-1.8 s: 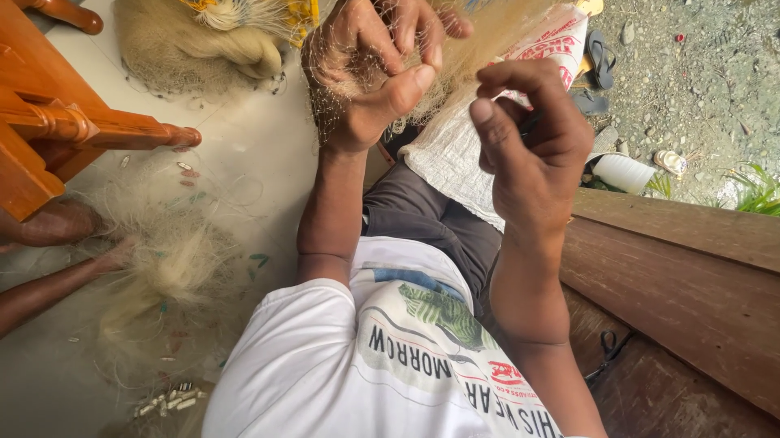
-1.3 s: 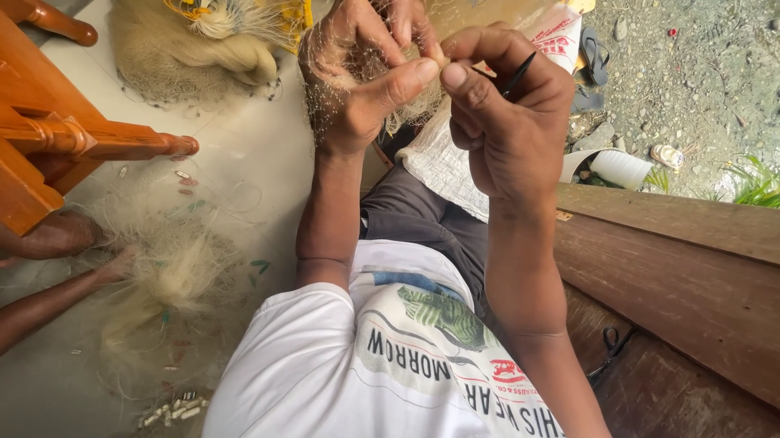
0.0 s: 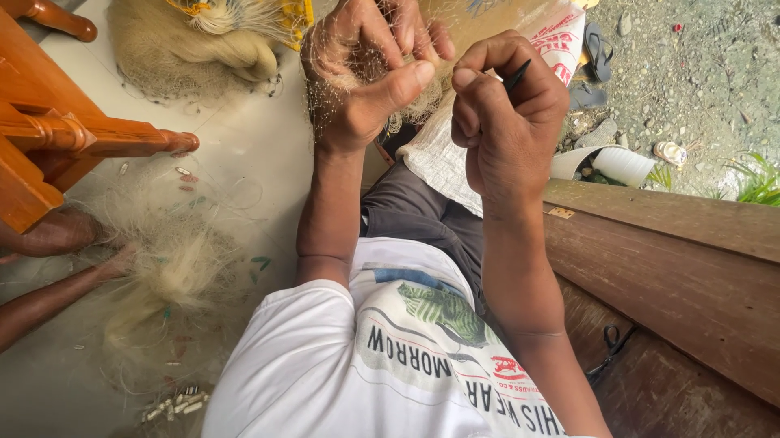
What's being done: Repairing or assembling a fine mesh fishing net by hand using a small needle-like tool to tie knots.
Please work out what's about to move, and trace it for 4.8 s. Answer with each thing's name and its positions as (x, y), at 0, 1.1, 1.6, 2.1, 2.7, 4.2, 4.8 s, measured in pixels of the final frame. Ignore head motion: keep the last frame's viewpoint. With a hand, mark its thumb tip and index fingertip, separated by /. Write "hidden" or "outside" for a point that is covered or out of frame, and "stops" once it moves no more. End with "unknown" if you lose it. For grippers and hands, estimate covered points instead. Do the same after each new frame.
fine mesh fishing net: (363, 67) (361, 67) (362, 68) (360, 72) (369, 73) (365, 83) (380, 80)
small black netting tool: (516, 77) (518, 87) (516, 90) (526, 95) (524, 98) (542, 122) (598, 116)
left hand: (427, 74)/(395, 71) (423, 68)/(390, 72) (426, 68)/(390, 71) (425, 71)/(392, 75) (436, 74)/(401, 79) (426, 84)/(395, 85) (366, 35)/(344, 21)
right hand: (467, 75)/(468, 73) (467, 83)/(467, 59) (468, 82)/(469, 79) (475, 87)/(477, 82) (473, 87)/(470, 77) (490, 119)/(485, 120) (566, 122)/(584, 76)

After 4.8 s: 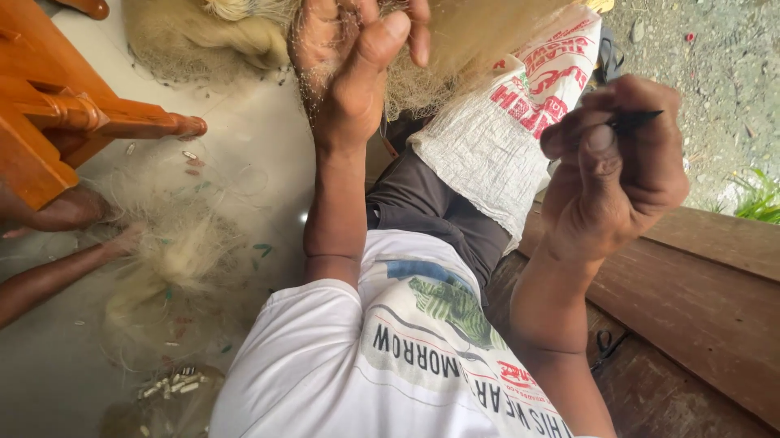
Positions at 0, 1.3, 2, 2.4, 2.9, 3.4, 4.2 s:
fine mesh fishing net: (408, 73) (384, 70) (386, 87) (381, 87) outside outside outside
small black netting tool: (631, 120) (574, 23) outside (462, 42) (409, 143) (440, 130) (494, 95)
left hand: (396, 25)/(376, 9) (369, 26)/(358, 32) (390, 34)/(375, 39) (387, 27)/(368, 34) (374, 26)/(355, 28) (370, 32)/(357, 38) (382, 43)/(364, 50)
right hand: (597, 125)/(618, 79) (537, 28)/outside outside (467, 37)/(471, 41) (406, 185)/(412, 200) (458, 109)/(448, 80) (480, 117)/(516, 61)

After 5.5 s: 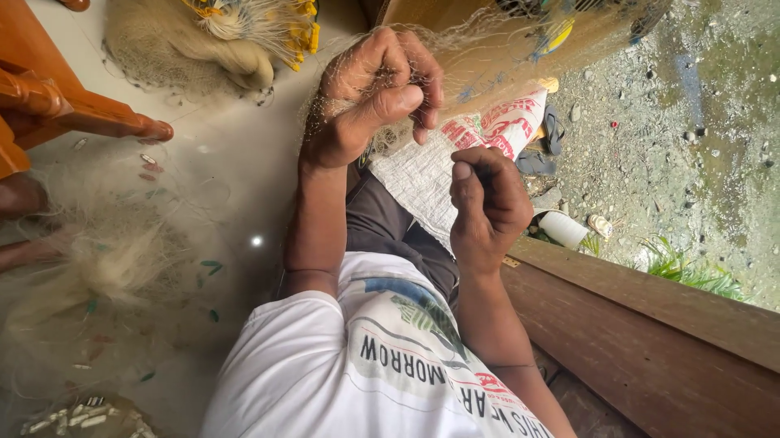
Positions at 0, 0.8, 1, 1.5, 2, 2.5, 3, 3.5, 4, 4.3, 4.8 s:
small black netting tool: hidden (466, 199) (476, 207) (500, 211) (509, 181) (519, 150) (517, 147) (500, 162) (522, 172) (522, 139) (556, 130)
left hand: (413, 97)/(391, 92) (424, 113)/(401, 103) (420, 108)/(395, 102) (417, 121)/(397, 111) (430, 117)/(402, 95) (429, 101)/(409, 69) (423, 101)/(411, 67) (427, 96)/(407, 60) (447, 118)/(431, 74) (446, 92)/(438, 67) (446, 100)/(454, 82)
right hand: (460, 170)/(457, 163) (447, 197)/(440, 190) (456, 206)/(449, 200) (475, 213)/(472, 211) (471, 178)/(464, 173) (494, 152)/(486, 143) (494, 148)/(492, 138) (474, 165)/(471, 155) (497, 170)/(497, 161) (491, 131)/(525, 97) (519, 96)/(528, 95)

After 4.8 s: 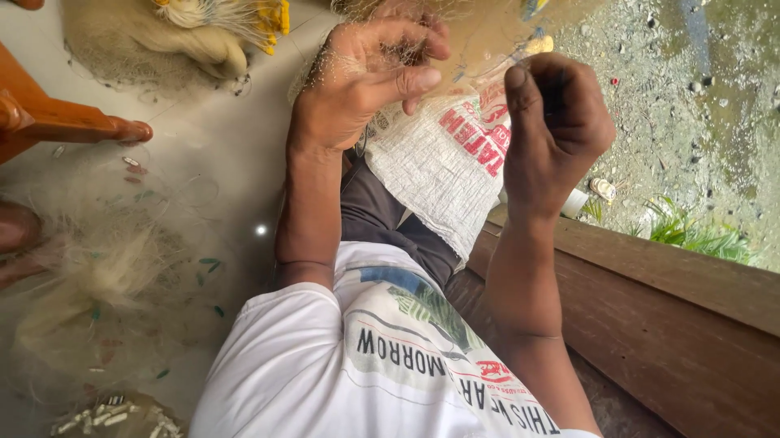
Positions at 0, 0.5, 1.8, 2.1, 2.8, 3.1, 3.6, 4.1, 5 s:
fine mesh fishing net: (461, 43) (412, 49) (403, 49) (388, 36) (428, 81) (444, 99) (395, 87) (387, 45) (395, 49)
small black netting tool: (552, 107) (548, 128) (491, 113) (534, 122) outside (370, 36) (471, 80) (459, 82) (459, 94)
left hand: (432, 81)/(440, 61) (439, 77)/(438, 60) (449, 71)/(445, 45) (423, 59)/(425, 24) (250, 30)/(229, 9) (443, 40)/(453, 43) (417, 36)/(421, 46) (429, 59)/(440, 52) (438, 64)/(445, 57)
right hand: (511, 71)/(521, 70) (515, 90)/(530, 90) (447, 115)/(454, 101) (535, 125)/(536, 98) (657, 78)/outside (614, 68)/(647, 13) (470, 82)/(472, 74) (464, 92)/(465, 80) (462, 102)/(474, 78)

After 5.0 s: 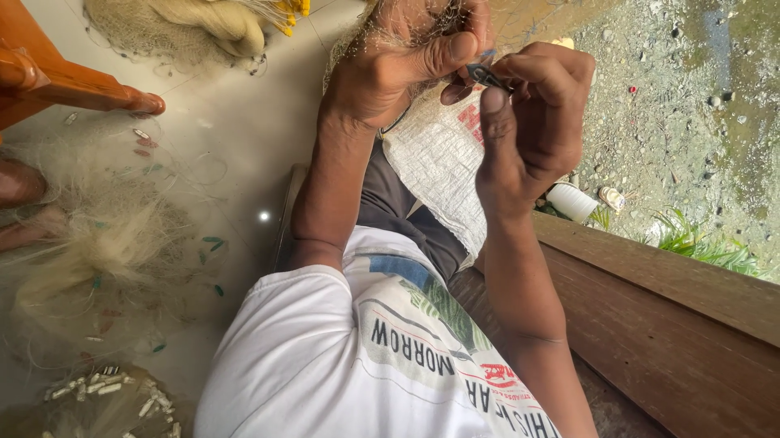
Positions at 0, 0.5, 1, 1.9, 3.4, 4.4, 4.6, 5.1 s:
fine mesh fishing net: (427, 27) (436, 28) (428, 21) (431, 27) (445, 42) (456, 38) (443, 36) (453, 38)
small black netting tool: (490, 79) (474, 76) (513, 113) (503, 93) (509, 89) (548, 117) (514, 155) (542, 83)
left hand: (471, 45)/(479, 39) (485, 47)/(485, 43) (469, 39)/(473, 39) (469, 44)/(474, 43) (497, 61)/(497, 50) (475, 75)/(487, 3) (468, 67)/(478, 1) (482, 68)/(494, 23)
right hand: (493, 88)/(508, 62) (444, 98)/(457, 87) (499, 112)/(506, 99) (484, 88)/(496, 76) (503, 98)/(540, 66) (516, 102)/(526, 83) (478, 150)/(476, 132) (508, 75)/(539, 31)

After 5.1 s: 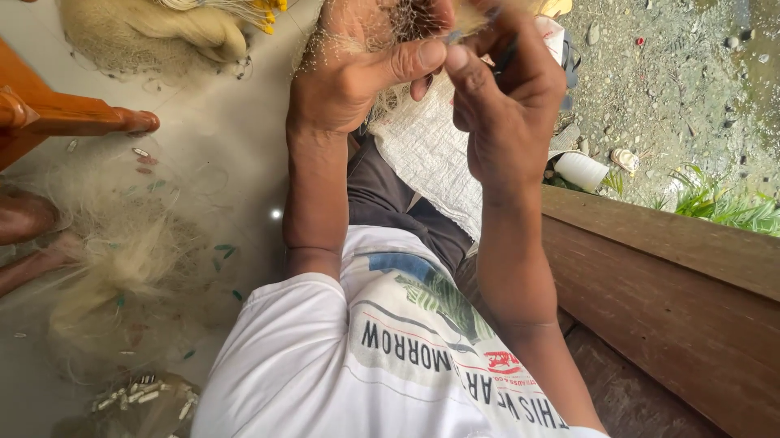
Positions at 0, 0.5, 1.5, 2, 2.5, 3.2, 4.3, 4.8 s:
fine mesh fishing net: (400, 24) (404, 22) (398, 20) (404, 25) (393, 20) (379, 26) (348, 38) (340, 44)
small black netting tool: (502, 58) (548, 100) (525, 120) (497, 167) (475, 156) (453, 167) (449, 96) (436, 88)
left hand: (435, 52)/(439, 2) (444, 36)/(450, 6) (448, 43)/(446, 8) (455, 51)/(448, 15) (446, 34)/outside (442, 37)/(436, 9) (418, 28)/(434, 21) (420, 32)/(435, 32)
right hand: (464, 55)/(493, 3) (528, 44)/(530, 34) (491, 73)/(494, 73) (464, 124)/(474, 109) (432, 125)/(435, 114) (423, 139)/(418, 132) (458, 98)/(450, 79) (441, 90)/(432, 70)

